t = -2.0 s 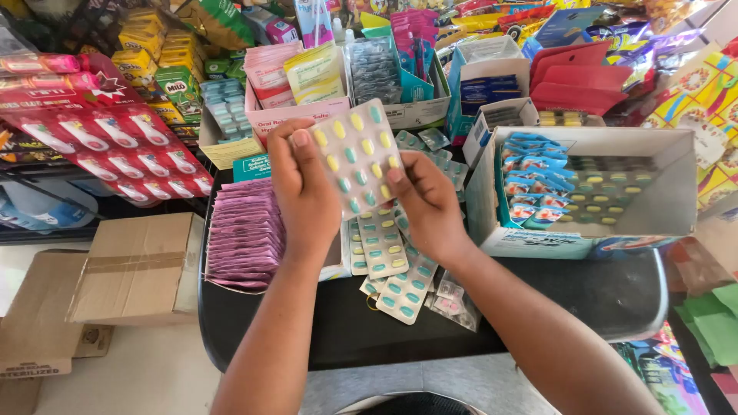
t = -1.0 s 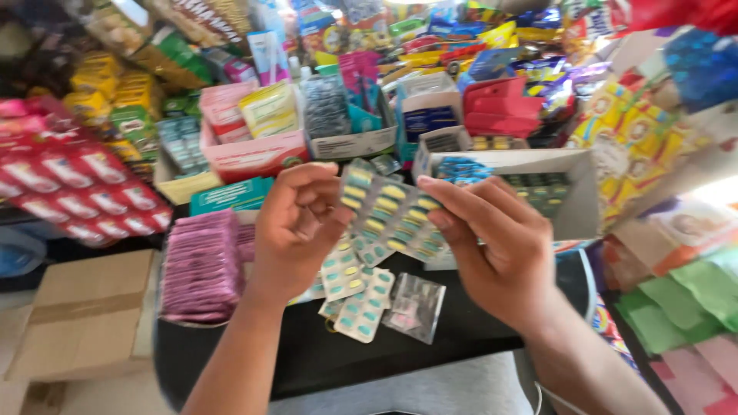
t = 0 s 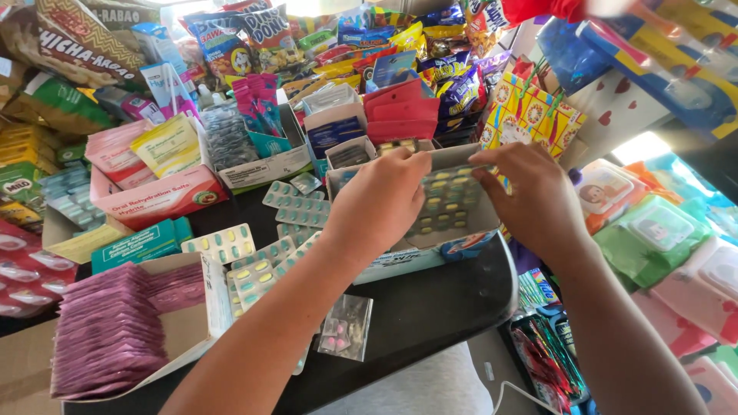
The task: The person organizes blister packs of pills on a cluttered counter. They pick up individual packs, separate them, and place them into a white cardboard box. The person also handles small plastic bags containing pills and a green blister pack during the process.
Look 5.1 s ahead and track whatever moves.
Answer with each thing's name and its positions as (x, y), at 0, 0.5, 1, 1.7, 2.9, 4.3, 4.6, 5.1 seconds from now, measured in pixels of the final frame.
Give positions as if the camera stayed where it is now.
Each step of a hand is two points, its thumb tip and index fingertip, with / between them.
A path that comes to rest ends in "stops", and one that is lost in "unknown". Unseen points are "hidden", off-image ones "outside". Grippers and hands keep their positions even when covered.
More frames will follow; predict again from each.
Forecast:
large blister pack of yellow and teal pills: (447, 202) (453, 207) (457, 214) (440, 217) stops
narrow blister strip of yellow and teal pills: (254, 280) (254, 280) (254, 280) (254, 280) (267, 289) (246, 252) (250, 257) (335, 245)
left hand: (416, 185)/(419, 172) (414, 196)/(418, 201) (420, 191)/(424, 199) (423, 208)/(420, 210) (247, 275)/(250, 263) (228, 228)/(227, 232) (224, 234)/(223, 234) (312, 255)/(282, 215)
right hand: (477, 177)/(478, 160) (470, 195)/(467, 190) (469, 193)/(476, 190) (472, 199)/(472, 187) (268, 313)/(261, 258) (291, 252)/(275, 243) (289, 276)/(284, 244) (384, 272)/(404, 249)

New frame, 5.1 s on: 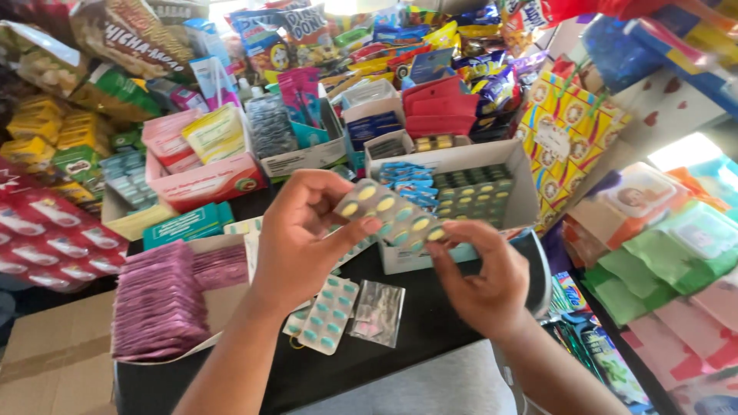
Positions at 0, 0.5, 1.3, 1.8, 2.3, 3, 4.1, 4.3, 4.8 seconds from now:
narrow blister strip of yellow and teal pills: (390, 216) (509, 185) (523, 191) (521, 203) (517, 205) (500, 207) stops
silver blister pack of teal pills: (357, 246) (357, 246) (357, 246) (357, 246) (357, 246) hidden (354, 280) (364, 268) (395, 262)
left hand: (370, 223)/(343, 184) (506, 176)/(503, 151) (503, 180)/(508, 169) (496, 194)/(506, 177) (490, 196)/(499, 180) (376, 207)/(380, 180) (339, 298)/(364, 257) (347, 290)/(358, 230) (367, 261)/(373, 236)
right hand: (432, 247)/(454, 224) (523, 212)/(539, 194) (520, 217)/(531, 186) (535, 205)/(530, 172) (528, 197)/(518, 173) (502, 204)/(507, 187) (394, 285)/(393, 260) (403, 289)/(403, 266) (417, 294)/(432, 268)

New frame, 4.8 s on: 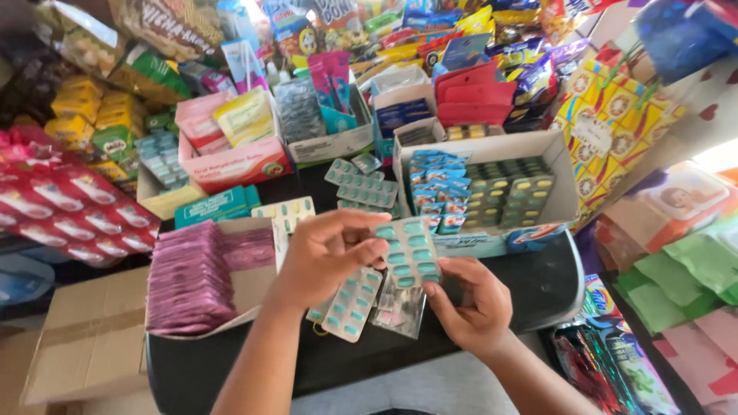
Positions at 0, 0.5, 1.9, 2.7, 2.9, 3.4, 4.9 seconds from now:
silver blister pack of teal pills: (407, 251) (511, 179) (523, 187) (512, 178) (492, 204) stops
white blister pack of teal pills: (352, 304) (352, 304) (352, 304) (352, 304) (352, 304) (352, 304) (364, 289)
left hand: (379, 249)/(386, 225) (498, 185)/(499, 163) (487, 195)/(483, 193) (484, 202)/(480, 200) (480, 210)/(482, 183) (376, 282)/(388, 266) (373, 265)/(364, 252)
right hand: (429, 285)/(445, 260) (522, 195)/(551, 147) (519, 204)/(516, 187) (516, 206)/(508, 184) (512, 201)/(513, 186) (392, 340)/(402, 309) (399, 328)/(409, 279)

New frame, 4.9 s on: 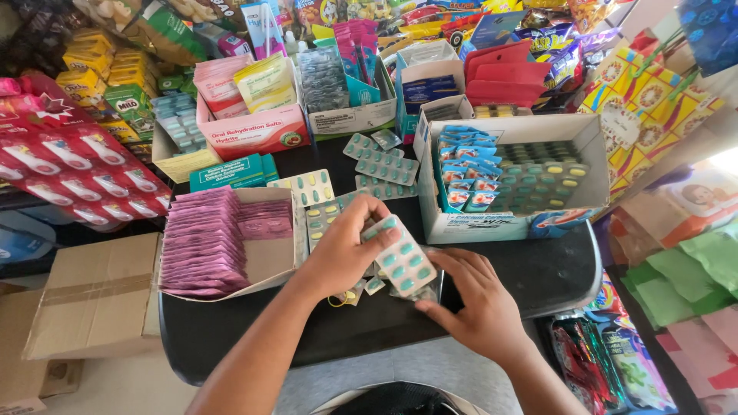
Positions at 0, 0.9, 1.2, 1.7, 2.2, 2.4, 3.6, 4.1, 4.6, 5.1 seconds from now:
white blister pack of teal pills: (399, 255) (453, 288) (453, 273) (447, 281) (525, 244) (581, 183) (573, 183) (570, 182) (572, 184) (555, 185)
left hand: (396, 238)/(386, 225) (427, 332)/(417, 298) (427, 317)/(417, 284) (432, 292)/(423, 277) (502, 263)/(530, 192) (564, 184)/(592, 142) (541, 169)/(545, 165) (540, 165)/(544, 160) (539, 174)/(543, 171) (546, 171)/(561, 160)
right hand: (419, 303)/(433, 254) (490, 258)/(481, 253) (474, 271)/(482, 241) (470, 271)/(473, 251) (547, 237)/(552, 210) (599, 173)/(613, 148) (581, 176)/(586, 162) (581, 181)/(586, 162) (580, 180)/(587, 165) (582, 183)/(591, 165)

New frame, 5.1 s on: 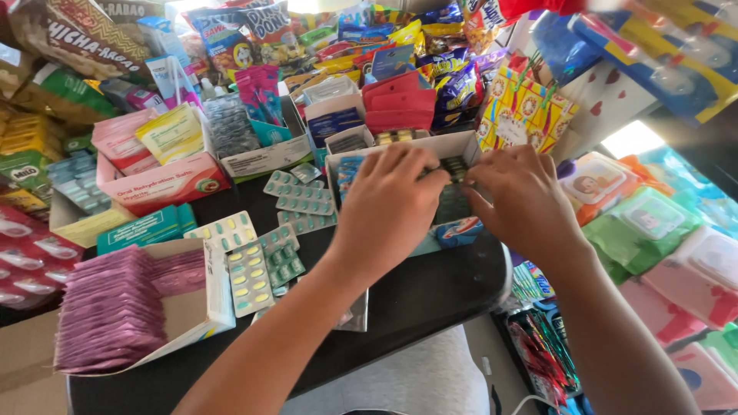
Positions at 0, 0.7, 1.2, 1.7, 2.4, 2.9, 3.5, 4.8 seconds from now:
blister pack of mostly yellow pills: (249, 279) (257, 279) (263, 279) (268, 251) (267, 259) (349, 238) (433, 187) (436, 191)
left hand: (426, 194)/(436, 183) (257, 277)/(259, 268) (238, 248)/(249, 242) (238, 231)/(234, 215) (225, 253)/(231, 231) (311, 238)/(305, 209) (418, 191)/(416, 180) (406, 204)/(406, 201)
right hand: (468, 198)/(471, 180) (307, 334)/(284, 305) (275, 313)/(273, 293) (287, 294)/(282, 276) (290, 294)/(290, 278) (370, 247)/(384, 234) (450, 179)/(447, 163) (449, 210)/(443, 180)

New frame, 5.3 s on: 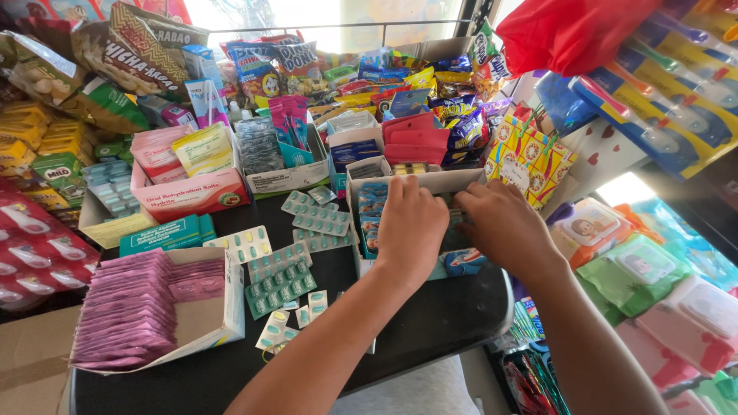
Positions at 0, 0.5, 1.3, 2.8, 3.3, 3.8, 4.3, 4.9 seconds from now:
blister pack of mostly yellow pills: (454, 214) (455, 219) (426, 229) stops
green-backed blister pack: (280, 289) (280, 289) (280, 289) (321, 281) (328, 266) (316, 259) (320, 251) (322, 272)
left hand: (421, 218)/(422, 212) (430, 219)/(432, 217) (424, 252)/(423, 229) (304, 256)/(309, 250) (311, 276)/(305, 246) (293, 255)/(293, 231) (285, 260)/(285, 245) (301, 284)/(300, 268)
right hand: (463, 227)/(461, 206) (459, 223)/(458, 214) (457, 233)/(455, 216) (332, 278)/(323, 257) (352, 277)/(357, 258) (346, 276)/(350, 244) (344, 283)/(356, 262) (361, 281)/(353, 273)

